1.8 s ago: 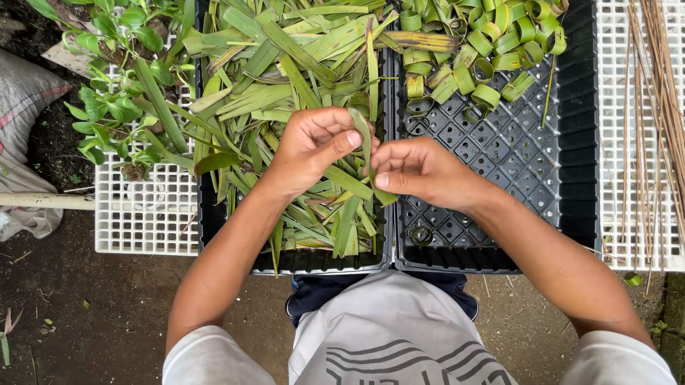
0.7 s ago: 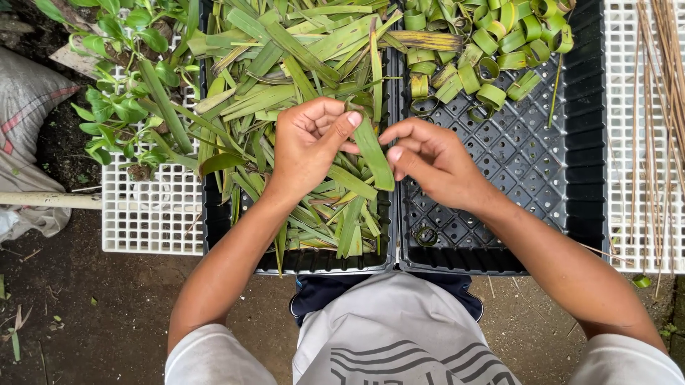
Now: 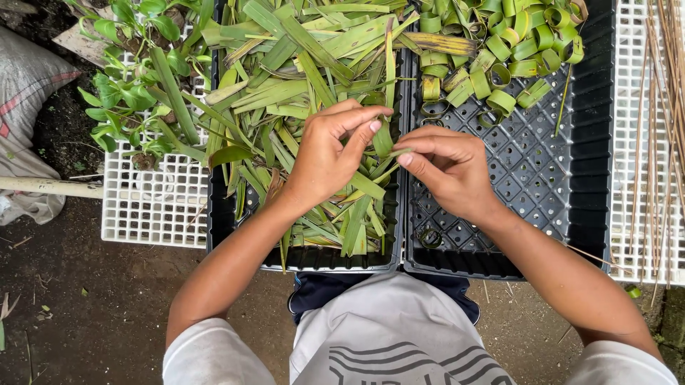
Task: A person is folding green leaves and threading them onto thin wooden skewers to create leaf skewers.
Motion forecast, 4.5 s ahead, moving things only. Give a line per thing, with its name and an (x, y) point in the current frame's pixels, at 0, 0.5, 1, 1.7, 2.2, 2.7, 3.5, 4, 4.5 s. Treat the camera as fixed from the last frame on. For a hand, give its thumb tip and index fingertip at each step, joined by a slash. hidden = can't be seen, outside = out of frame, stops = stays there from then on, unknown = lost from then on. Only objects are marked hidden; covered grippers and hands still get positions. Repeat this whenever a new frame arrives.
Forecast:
green leaf strip: (383, 141) (390, 144) (397, 148) (401, 147) (406, 132) (403, 132) (410, 135) (388, 120) (374, 109)
left hand: (374, 117)/(389, 106) (383, 127)/(399, 116) (385, 134)/(402, 126) (396, 152)/(412, 142) (396, 144)/(402, 139) (399, 143)/(400, 141) (409, 152)/(413, 137) (380, 133)/(387, 119) (367, 125)/(371, 109)
right hand: (399, 155)/(393, 153) (401, 149)/(411, 128) (403, 145)/(418, 127) (408, 154)/(420, 130) (411, 147)/(423, 128) (407, 149)/(420, 126) (414, 148)/(437, 129) (405, 180)/(405, 161) (435, 231)/(433, 234)

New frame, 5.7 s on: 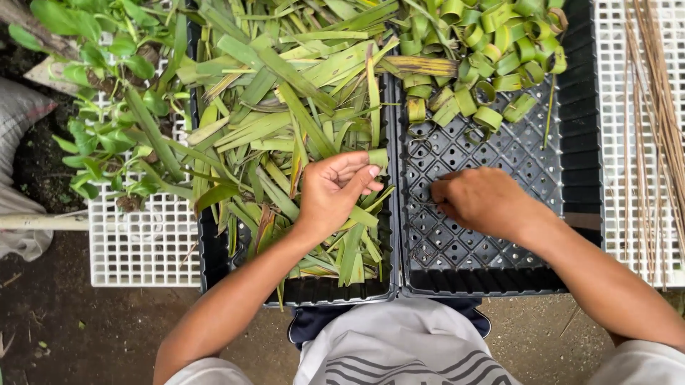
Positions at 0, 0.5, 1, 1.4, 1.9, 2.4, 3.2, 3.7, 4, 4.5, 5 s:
green leaf strip: (378, 158) (364, 152) (359, 156) (366, 156) (370, 155) (380, 163) (377, 184) (376, 182) (382, 178) (379, 175) (382, 170)
thin wooden skewer: (562, 218) (499, 197) (473, 256) (468, 265) (472, 222) (479, 223) (457, 220) (461, 232) (481, 221) (471, 213) (476, 212)
left hand: (375, 173)/(373, 156) (365, 166)/(362, 149) (356, 168)/(361, 155) (361, 171)/(365, 155) (361, 171)/(365, 151) (371, 177)/(373, 162) (370, 191)/(377, 183) (368, 190)/(378, 179) (366, 187)/(380, 177) (368, 181)/(378, 169) (372, 187)/(375, 162)
right hand: (443, 203)/(453, 208) (385, 172)/(381, 164) (384, 166)/(379, 163) (381, 166)/(378, 171) (387, 163)/(381, 165) (386, 172)/(388, 171) (380, 189)/(384, 193) (385, 187)/(381, 188) (395, 179)/(395, 177) (390, 175)/(391, 178) (393, 173)/(393, 177)

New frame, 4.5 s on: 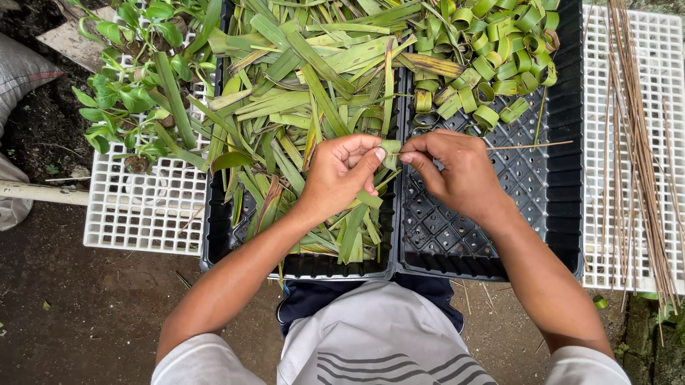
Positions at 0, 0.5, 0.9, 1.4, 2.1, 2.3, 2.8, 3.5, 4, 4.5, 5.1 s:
green leaf strip: (391, 151) (392, 148) (390, 150) (393, 151) (384, 146) (375, 139) (383, 164) (386, 137) (399, 149) (400, 156) (398, 157)
thin wooden skewer: (490, 149) (493, 148) (486, 143) (489, 160) (495, 174) (509, 178) (516, 163) (540, 195) (431, 142) (530, 202) (528, 202)
left hand: (380, 155)/(390, 146) (381, 163)/(387, 140) (383, 161)/(385, 144) (381, 164)/(387, 146) (387, 158)/(391, 148) (375, 151)/(377, 146) (384, 176)/(390, 172) (382, 153)/(390, 135) (394, 165)/(404, 146) (393, 170)/(402, 150) (390, 174)/(396, 154)
right hand: (402, 151)/(403, 153) (405, 149)/(405, 152) (402, 149)/(400, 153) (403, 153)/(402, 157) (403, 158)/(396, 153) (420, 155)/(411, 150) (435, 171)/(422, 169) (442, 164)/(436, 166) (450, 164)/(433, 140) (434, 166)/(421, 163) (423, 170)/(419, 174)

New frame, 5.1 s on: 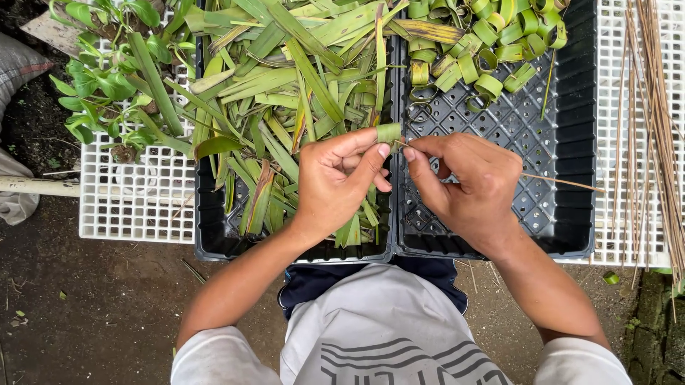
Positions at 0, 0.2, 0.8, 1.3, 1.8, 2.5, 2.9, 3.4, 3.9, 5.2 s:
green leaf strip: (389, 134) (389, 136) (391, 136) (391, 144) (388, 135) (379, 136) (391, 137) (391, 151) (392, 160) (408, 154)
thin wooden skewer: (527, 175) (519, 173) (506, 179) (511, 167) (517, 157) hidden hidden (524, 170) (526, 176) hidden
left hand: (380, 152)/(386, 130) (381, 154)/(388, 133) (376, 154)/(388, 129) (378, 163)/(384, 154) (381, 155)/(387, 148) (370, 156)/(376, 143) (374, 160)/(378, 145) (384, 160)/(386, 155) (379, 163)/(394, 158) (400, 156)/(414, 155)
right hand: (413, 145)/(409, 149) (408, 147)/(404, 154) (401, 147)/(399, 152) (399, 151)/(401, 153) (400, 145)/(403, 145) (396, 143)/(391, 144) (402, 144)/(403, 147) (403, 156)/(402, 159) (401, 166)/(397, 167) (412, 165)/(416, 166)

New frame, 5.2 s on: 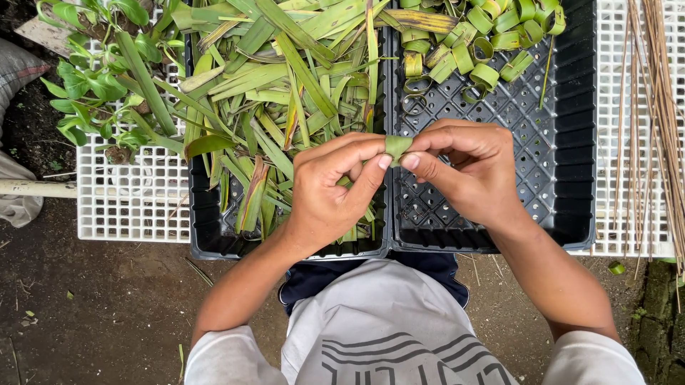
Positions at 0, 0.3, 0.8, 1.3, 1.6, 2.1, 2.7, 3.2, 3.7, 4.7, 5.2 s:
green leaf strip: (397, 147) (400, 142) (383, 134) (380, 141) (398, 146) (418, 170) (415, 161) (410, 179) (517, 65) hidden hidden
thin wooden skewer: hidden hidden (515, 176) (515, 163) (531, 184) (539, 186) stops
green leaf strip with brown tip: (250, 194) (250, 194) (250, 194) (250, 194) (250, 194) (250, 194) (250, 194) (250, 194) (248, 167) (243, 106) (250, 119)
left hand: (387, 149)/(402, 147) (393, 156)/(407, 144) (384, 144)/(388, 136) (378, 149)/(386, 142) (387, 164)/(395, 152) (413, 185)/(420, 168) (405, 178)/(415, 158) (387, 190)/(389, 159) (334, 161)/(333, 129) (236, 129)/(221, 92) (232, 171)/(240, 175)
right hand: (402, 157)/(406, 159) (403, 152)/(408, 148) (405, 143)/(395, 141) (423, 134)/(411, 149) (422, 182)/(420, 184) (427, 175)/(420, 170) (428, 177)/(437, 143) (407, 179)/(404, 162) (470, 93)/(523, 15) (438, 207)/(425, 173) (426, 222)/(410, 189)

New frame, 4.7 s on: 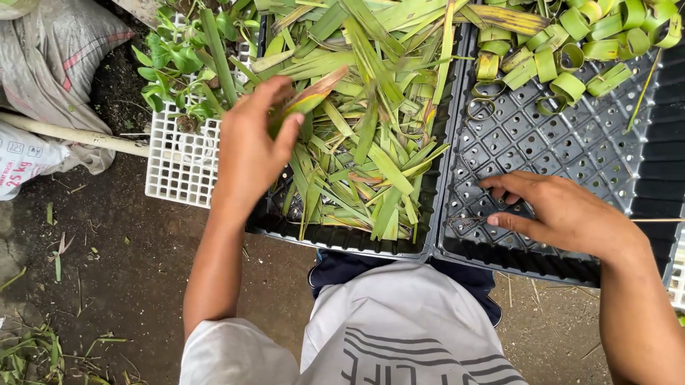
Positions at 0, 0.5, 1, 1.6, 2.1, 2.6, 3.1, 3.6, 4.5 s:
green leaf strip with brown tip: (310, 96) (308, 111) (313, 105) (319, 98) (337, 82) (321, 82) stops
long yellow-green leaf strip: hidden hidden (326, 72) (385, 96) (385, 96) (385, 96) (385, 96) (385, 96) hidden
yellow and red-brown leaf strip: hidden hidden hidden hidden hidden hidden (346, 138) (358, 155) (438, 89)
left hand: (299, 117)/(291, 80) (287, 156)/(294, 161) (316, 123)/(311, 118) (306, 139)/(306, 121) (335, 141)/(326, 117) (337, 117)/(328, 112) (330, 90)/(331, 84) (371, 128)/(357, 128) (433, 74)/(439, 70)
right hand: (490, 223)/(480, 185) (474, 237)/(461, 199) (478, 232)/(464, 195) (479, 232)/(465, 196) (476, 231)/(462, 194) (480, 217)/(466, 191) (476, 219)/(466, 188) (476, 225)/(463, 193) (438, 152)/(423, 140)

